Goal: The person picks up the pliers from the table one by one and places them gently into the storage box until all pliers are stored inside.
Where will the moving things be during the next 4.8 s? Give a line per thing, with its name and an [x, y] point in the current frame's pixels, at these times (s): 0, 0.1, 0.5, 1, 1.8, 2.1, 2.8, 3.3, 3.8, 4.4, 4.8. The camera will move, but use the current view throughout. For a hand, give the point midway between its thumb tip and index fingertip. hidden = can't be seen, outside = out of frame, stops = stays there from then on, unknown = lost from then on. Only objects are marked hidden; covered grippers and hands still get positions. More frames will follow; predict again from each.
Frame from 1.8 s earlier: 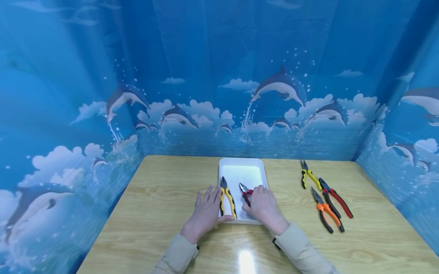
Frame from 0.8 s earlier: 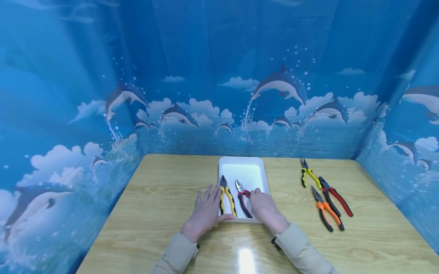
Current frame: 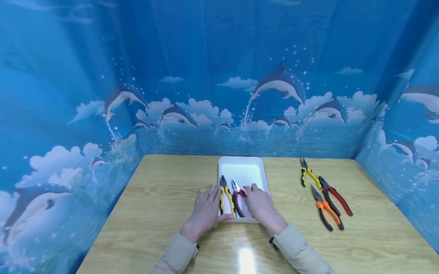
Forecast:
orange and black pliers: [324, 206] [324, 206] [324, 206] [324, 206] [324, 206] [322, 205] [322, 206] [323, 202] [316, 199] [305, 192] [289, 186]
right hand: [244, 194] [243, 192] [248, 191] [271, 187] [321, 203] [324, 208] [325, 215] [323, 209] [316, 204] [305, 198] [289, 193]

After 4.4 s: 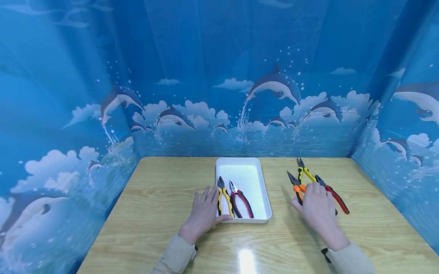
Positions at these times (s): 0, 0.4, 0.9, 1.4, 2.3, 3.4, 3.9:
orange and black pliers: [301, 191] [286, 186] [263, 183] [252, 191] [250, 196] stops
right hand: [301, 197] [286, 192] [263, 189] [252, 195] [251, 203] [262, 187] [289, 180]

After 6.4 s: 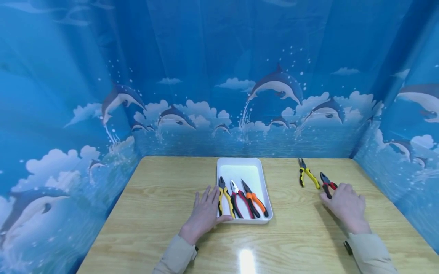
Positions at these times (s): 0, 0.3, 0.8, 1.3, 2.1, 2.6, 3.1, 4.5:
red and black pliers with dark jaws: [331, 188] [326, 186] [317, 184] [306, 182] [280, 180] [265, 184] [253, 189] [252, 185]
right hand: [331, 196] [326, 195] [319, 193] [307, 192] [282, 188] [267, 192] [256, 195] [254, 190]

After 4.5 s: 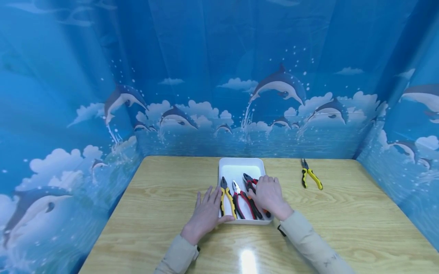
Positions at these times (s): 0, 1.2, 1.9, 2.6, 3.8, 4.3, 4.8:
right hand: [256, 190] [251, 191] [255, 196] [253, 193] [275, 172] [298, 166] [306, 178]

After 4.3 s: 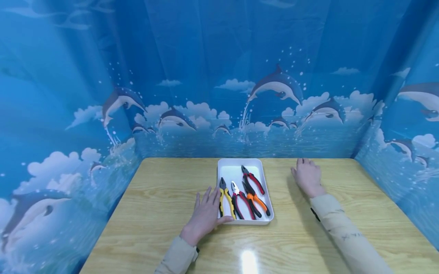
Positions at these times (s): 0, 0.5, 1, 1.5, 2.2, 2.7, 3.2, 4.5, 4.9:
yellow and black long-nose pliers: [307, 172] [307, 172] [305, 171] [306, 173] [303, 165] [298, 164] [293, 165] [273, 167] [265, 167]
right hand: [296, 166] [305, 178] [306, 178] [307, 178] [302, 172] [297, 170] [292, 171] [274, 171] [265, 171]

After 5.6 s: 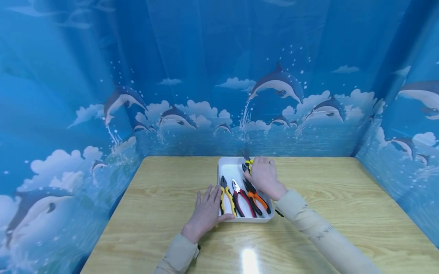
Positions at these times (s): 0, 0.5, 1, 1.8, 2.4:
yellow and black long-nose pliers: [250, 164] [241, 169] [237, 176] [231, 177] [230, 176]
right hand: [251, 170] [242, 174] [239, 179] [232, 186] [232, 179]

